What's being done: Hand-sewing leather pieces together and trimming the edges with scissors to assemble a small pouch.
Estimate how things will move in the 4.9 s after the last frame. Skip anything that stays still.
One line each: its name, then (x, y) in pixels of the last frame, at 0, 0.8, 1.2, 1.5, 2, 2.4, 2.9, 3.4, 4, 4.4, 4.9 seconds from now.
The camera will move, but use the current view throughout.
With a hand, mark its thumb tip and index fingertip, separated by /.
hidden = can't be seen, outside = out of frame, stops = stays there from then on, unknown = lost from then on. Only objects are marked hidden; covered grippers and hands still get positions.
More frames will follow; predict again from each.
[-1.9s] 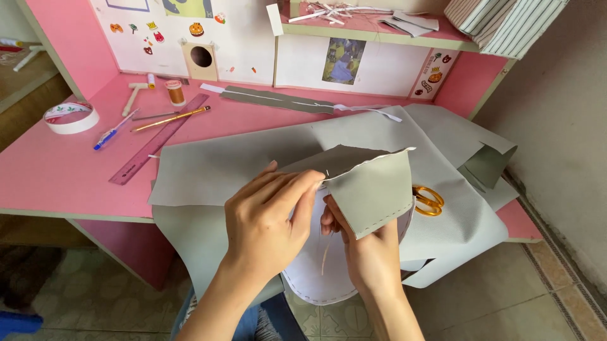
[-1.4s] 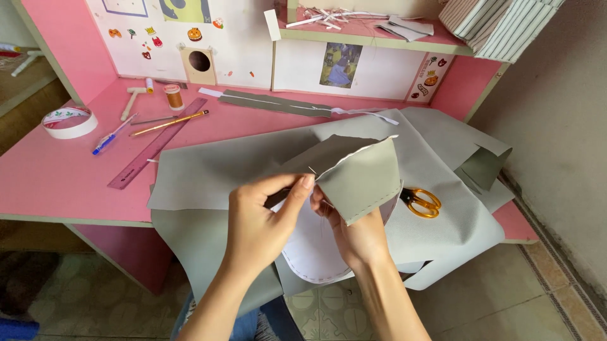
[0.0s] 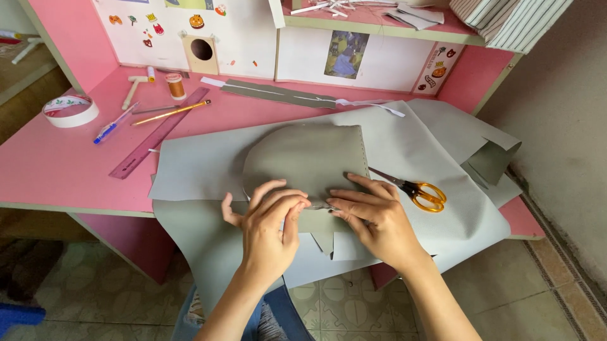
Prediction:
olive leather pouch with white lining: (308, 170) (312, 172) (310, 173) (306, 171) (314, 170) (294, 154) stops
sewing needle with thread: (313, 206) (249, 191) (204, 201) (204, 210) (202, 172) (293, 175) (300, 170) (309, 171) (335, 151) (337, 149) (344, 162)
left hand: (300, 201)/(308, 208) (244, 186)/(243, 195) (223, 194)/(181, 212) (187, 197)/(177, 218) (205, 169)/(206, 183) (292, 149)/(330, 133) (285, 164)/(313, 143) (304, 201)/(301, 167) (296, 203)/(295, 182) (294, 197)/(301, 185) (302, 206)/(308, 202)
right hand: (334, 211)/(329, 204) (349, 211)/(342, 202) (345, 212)/(338, 203) (340, 211)/(332, 201) (338, 221)/(328, 214) (298, 186)/(291, 162) (313, 173)/(299, 159) (312, 162)/(308, 171) (339, 158)/(334, 162) (338, 158)/(336, 162) (349, 161)/(347, 167)

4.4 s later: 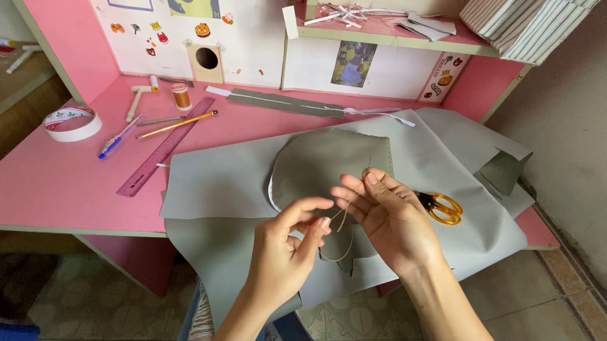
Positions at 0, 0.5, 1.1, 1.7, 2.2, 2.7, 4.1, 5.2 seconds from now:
olive leather pouch with white lining: (329, 175) (329, 175) (332, 176) (330, 177) (333, 178) (335, 178) (332, 188) (334, 196)
sewing needle with thread: (367, 169) (375, 183) (340, 173) (333, 212) (334, 213) (335, 213) (343, 220) (346, 224)
left hand: (325, 221)/(330, 207) (333, 231)/(338, 225) (313, 210)/(319, 212) (314, 216)/(320, 223) (317, 218)/(323, 223) (321, 218)/(324, 223) (319, 218)/(326, 225) (321, 222)/(329, 227)
right hand: (368, 179)/(366, 182) (379, 181)/(378, 187) (358, 164)/(345, 161) (348, 214)/(345, 213) (351, 212)/(346, 215) (352, 213)/(350, 214) (340, 222)/(337, 214) (344, 220)/(343, 223)

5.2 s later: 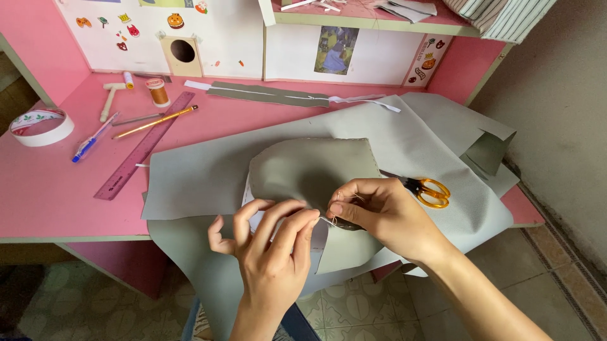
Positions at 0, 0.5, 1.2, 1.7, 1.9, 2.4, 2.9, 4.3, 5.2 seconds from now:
olive leather pouch with white lining: (316, 187) (316, 188) (317, 187) (318, 187) (322, 189) (324, 191) (357, 207) (342, 179) (310, 196)
sewing needle with thread: (333, 214) (339, 212) (336, 220) (337, 213) (344, 212) (337, 215) (336, 168) hidden hidden
left hand: (306, 214)/(315, 218) (334, 232)/(331, 215) (332, 229)/(331, 225) (325, 234)/(319, 229) (341, 240)/(345, 224) (344, 229)/(356, 223) (336, 182)/(338, 175) (298, 114)/(301, 116) (260, 223)/(226, 199)
right hand: (331, 210)/(329, 213) (348, 204)/(347, 206) (344, 210)/(345, 213) (340, 206)/(340, 207) (351, 202)/(346, 201) (340, 209)/(340, 224) (330, 160)/(326, 165) (430, 52)/(419, 43) (362, 233)/(349, 198)

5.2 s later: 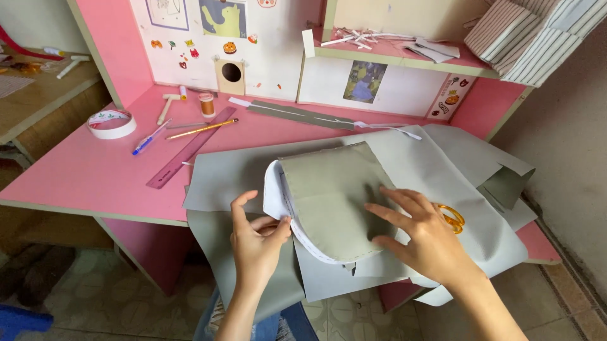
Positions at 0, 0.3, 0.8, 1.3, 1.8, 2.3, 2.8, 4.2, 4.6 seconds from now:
olive leather pouch with white lining: (332, 202) (335, 198) (336, 186) (328, 184) (329, 181) (330, 182) (330, 187) (336, 200) (336, 200)
sewing needle with thread: hidden (298, 236) (293, 222) (287, 218) (291, 218) (297, 219) (295, 224) hidden hidden
orange-handled scissors: (439, 213) (439, 213) (439, 213) (439, 213) (439, 213) (439, 213) (439, 213) (436, 217) (409, 231)
left hand: (286, 220)/(259, 196) (289, 224)/(262, 204) (289, 223)/(266, 215) (286, 223)/(255, 220) (288, 222)/(262, 218) (291, 225)/(265, 217) (292, 229)/(265, 223) (296, 227)/(275, 218) (297, 230)/(274, 219)
right hand: (375, 240)/(366, 207) (305, 247)/(299, 238) (299, 224)/(295, 220) (292, 217)/(289, 219) (294, 217)/(290, 216) (303, 215)/(299, 217) (301, 220)/(293, 222) (464, 229)/(442, 200) (416, 245)/(397, 212)

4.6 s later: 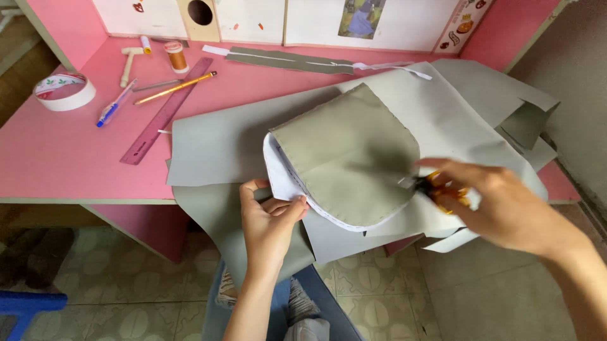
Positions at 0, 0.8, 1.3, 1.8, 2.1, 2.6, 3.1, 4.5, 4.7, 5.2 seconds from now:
olive leather pouch with white lining: (343, 158) (341, 158) (340, 158) (338, 159) (338, 159) (332, 158) (330, 161) (343, 152) (342, 153) (339, 160)
sewing needle with thread: hidden hidden hidden (303, 180) (303, 180) (303, 180) hidden (303, 199) (308, 191) (419, 87)
orange-handled scissors: (429, 187) (370, 210) (367, 215) (361, 236) (357, 229) (351, 238) (367, 240) (445, 166) stops
left hand: (301, 197)/(273, 187) (297, 199)/(270, 194) (296, 201)/(267, 197) (292, 198)/(260, 204) (291, 196)/(259, 203) (287, 197)/(255, 207) (281, 195)/(252, 205) (296, 196)/(266, 195) (294, 196)/(262, 200) (291, 196)/(259, 201)
right hand: (439, 202)/(416, 166) (391, 224)/(366, 196) (385, 229)/(366, 200) (365, 253)/(344, 237) (369, 247)/(354, 214) (367, 256)/(344, 223) (370, 266)/(354, 228) (306, 202)/(311, 204) (316, 186)/(316, 190) (415, 96)/(419, 106)

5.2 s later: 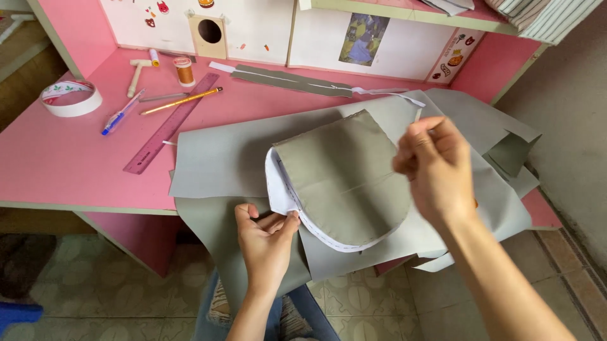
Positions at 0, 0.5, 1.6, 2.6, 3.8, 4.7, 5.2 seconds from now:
olive leather pouch with white lining: (340, 180) (353, 183) (354, 176) (354, 172) (361, 180) (356, 183) (356, 185)
sewing needle with thread: (417, 117) (433, 155) (321, 212) (316, 204) (314, 194) (317, 224) (347, 190)
left hand: (292, 213)/(260, 217) (305, 218)/(274, 223) (309, 216)/(294, 200) (317, 220)/(298, 204) (316, 225)/(294, 212) (307, 219)/(287, 206) (305, 218)/(283, 202)
right hand: (413, 126)/(417, 135) (441, 161)/(443, 164) (336, 213)/(324, 215) (324, 202)/(320, 210) (324, 192)/(319, 197) (323, 229)/(325, 235) (349, 199)/(339, 200)

